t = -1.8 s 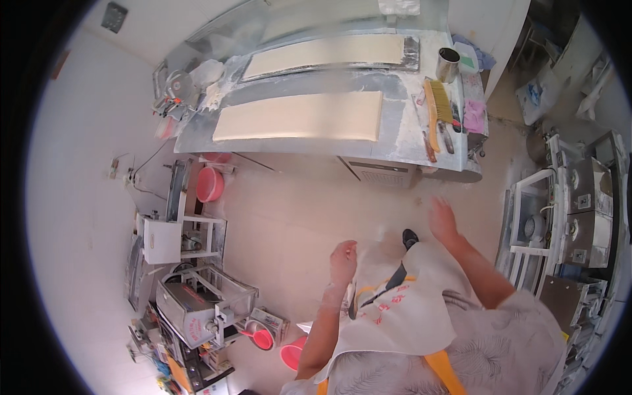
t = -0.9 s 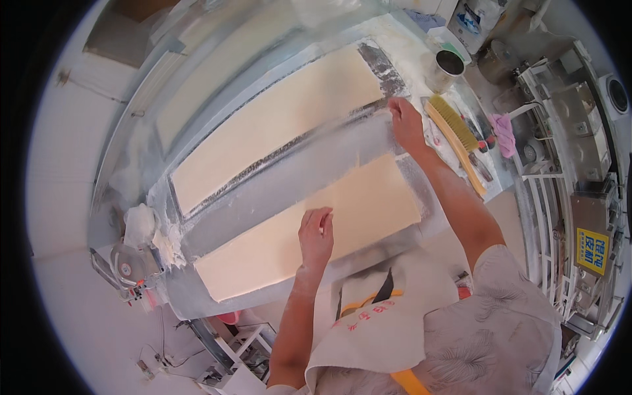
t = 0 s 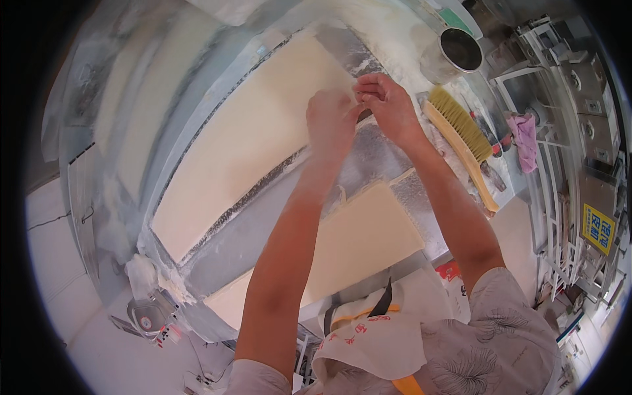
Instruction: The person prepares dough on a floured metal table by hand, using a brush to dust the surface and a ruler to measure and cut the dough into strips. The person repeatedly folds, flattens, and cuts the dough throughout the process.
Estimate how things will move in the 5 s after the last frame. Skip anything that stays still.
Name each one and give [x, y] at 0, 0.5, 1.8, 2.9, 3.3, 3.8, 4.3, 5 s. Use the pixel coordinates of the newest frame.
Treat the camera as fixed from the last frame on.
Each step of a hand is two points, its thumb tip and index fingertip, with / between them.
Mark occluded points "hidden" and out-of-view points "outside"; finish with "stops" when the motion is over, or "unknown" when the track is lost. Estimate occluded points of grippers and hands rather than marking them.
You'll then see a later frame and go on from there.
long thin dough sheet: [249, 136] [250, 133] [189, 227] [268, 275] [298, 255] [300, 254] [305, 255] [312, 247]
left hand: [361, 108]/[347, 104] [329, 97]/[326, 99] [164, 265]/[145, 262] [222, 334]/[211, 331] [218, 318]/[207, 314] [218, 317]/[207, 312] [221, 318]/[211, 313] [221, 313]/[213, 308]
right hand: [368, 97]/[361, 84] [373, 94]/[370, 83] [248, 253]/[245, 250] [310, 251]/[304, 237] [358, 264]/[355, 253] [405, 229]/[403, 219] [411, 223]/[413, 213] [433, 212]/[447, 210]

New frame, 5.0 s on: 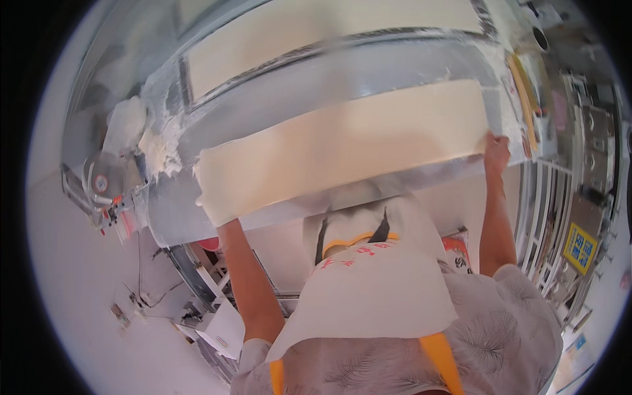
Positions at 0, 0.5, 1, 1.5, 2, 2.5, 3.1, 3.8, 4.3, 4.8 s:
wooden hand brush with yellow bristles: [524, 96] [524, 96] [524, 96] [524, 96] [524, 96] [524, 96] [506, 104] [219, 194] [258, 174] [396, 130]
long thin dough sheet: [351, 146] [329, 151] [315, 148] [312, 158] [345, 150] stops
left hand: [222, 174]/[212, 167] [232, 172]/[226, 164] [218, 200]/[223, 183] [220, 214]/[215, 216] [235, 175]/[214, 170] [278, 159]/[258, 147] [316, 155]/[294, 136] [201, 192]/[188, 185] [232, 177]/[215, 165] [315, 143]/[294, 123]
right hand: [490, 133]/[496, 139] [233, 137]/[238, 131] [200, 170]/[207, 165] [203, 162]/[196, 157] [313, 167]/[306, 144] [498, 132]/[513, 122] [500, 145]/[506, 136] [241, 212]/[245, 203] [295, 200]/[299, 183] [422, 169]/[425, 154]

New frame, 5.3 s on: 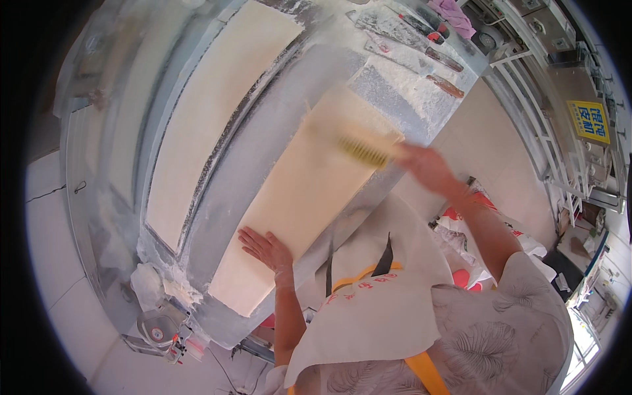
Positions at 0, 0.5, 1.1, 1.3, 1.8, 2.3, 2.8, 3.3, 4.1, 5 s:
wooden hand brush with yellow bristles: [363, 146] [373, 80] [160, 229] [179, 179] [209, 103] [268, 38] [287, 12] [314, 8] [390, 35] [390, 35]
long thin dough sheet: [207, 114] [207, 114] [207, 114] [207, 114] [207, 114] [207, 114] [207, 114] [207, 114] [207, 114] [228, 113]
left hand: [267, 232]/[244, 228] [271, 234]/[248, 230] [253, 281]/[241, 277] [249, 288]/[238, 285] [225, 278]/[217, 275] [244, 247]/[237, 241] [241, 201]/[237, 193] [252, 116]/[250, 107] [297, 45]/[287, 34] [299, 34]/[290, 35]
right hand: [406, 155]/[403, 140] [396, 125]/[394, 108] [173, 231]/[175, 228] [190, 198]/[193, 190] [211, 138]/[214, 133] [271, 74]/[272, 64] [297, 37]/[297, 25] [340, 24]/[339, 11] [317, 29]/[305, 19] [309, 23]/[303, 18]

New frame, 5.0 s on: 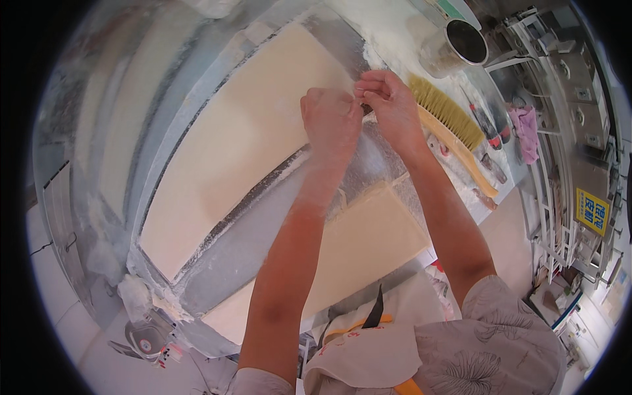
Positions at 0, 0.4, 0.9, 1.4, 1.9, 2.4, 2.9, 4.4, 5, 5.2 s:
long thin dough sheet: [239, 143] [239, 149] [204, 175] [185, 276] [234, 299] [283, 249] [295, 243] [304, 240] [313, 232] [305, 235]
left hand: [355, 101]/[343, 98] [326, 104]/[319, 98] [174, 194]/[171, 187] [168, 316]/[167, 314] [213, 354]/[214, 353] [210, 348]/[213, 348] [213, 339]/[215, 339] [226, 327]/[222, 324] [248, 323]/[240, 316] [251, 324]/[242, 317]
right hand: [371, 91]/[364, 78] [317, 68]/[332, 68] [172, 280]/[168, 268] [177, 290]/[172, 286] [196, 290]/[190, 281] [356, 263]/[351, 246] [399, 238]/[392, 227] [372, 251]/[370, 242] [215, 326]/[221, 319] [207, 332]/[208, 323]

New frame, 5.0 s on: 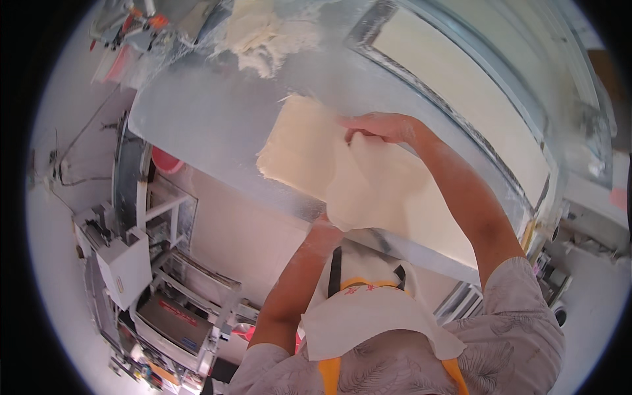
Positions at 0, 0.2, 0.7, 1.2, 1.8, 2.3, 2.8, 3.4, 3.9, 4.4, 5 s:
wooden hand brush with yellow bristles: [528, 235] [528, 235] [528, 235] [528, 235] [528, 235] [521, 240] [460, 229] [348, 182] [447, 232] [491, 258] [494, 254]
long thin dough sheet: [395, 193] [387, 185] [379, 186] [385, 198] stops
left hand: [371, 185]/[370, 170] [358, 187]/[356, 170] [288, 168]/[289, 163] [297, 167]/[284, 147] [368, 173]/[355, 142] [386, 177]/[383, 151] [333, 164]/[323, 136] [296, 145]/[291, 117] [302, 145]/[294, 115] [398, 181]/[396, 151] [440, 204]/[441, 177]
right hand: [339, 133]/[339, 138] [340, 124]/[323, 116] [314, 115]/[312, 101] [336, 123]/[334, 100] [446, 245]/[459, 230] [510, 259]/[515, 258] [438, 261]/[436, 254] [333, 215]/[335, 216] [420, 249]/[416, 249] [470, 271]/[467, 272] [483, 277]/[484, 271]

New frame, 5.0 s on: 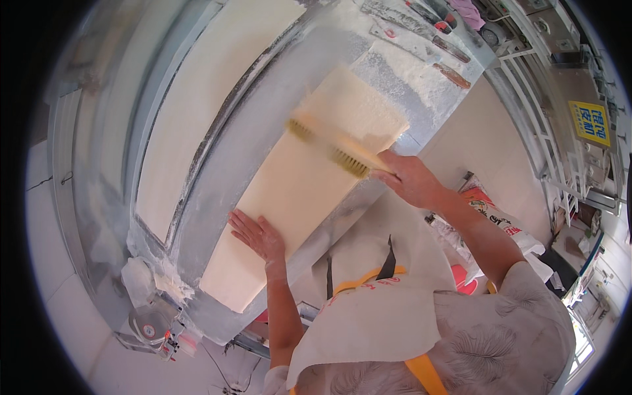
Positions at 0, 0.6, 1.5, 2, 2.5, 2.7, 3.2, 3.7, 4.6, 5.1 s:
wooden hand brush with yellow bristles: [338, 148] [395, 97] [167, 184] [182, 126] [233, 38] [238, 18] outside outside stops
long thin dough sheet: [197, 104] [197, 104] [197, 104] [197, 104] [197, 104] [197, 104] [197, 104] [197, 104] [197, 104] [215, 102]
left hand: [261, 216]/[236, 211] [264, 218]/[240, 211] [254, 291]/[243, 288] [230, 275]/[222, 269] [247, 222]/[242, 213] [247, 201]/[242, 192] [242, 124]/[241, 111] [260, 61]/[261, 49] [271, 39]/[270, 29] [287, 27]/[274, 16]
right hand: [384, 164]/[385, 146] [426, 133]/[430, 126] [182, 191]/[182, 185] [209, 132]/[206, 123] [263, 59]/[262, 48] [270, 43]/[269, 34] [325, 7]/outside [332, 6]/outside [291, 16]/[293, 9] [285, 12]/[290, 2]

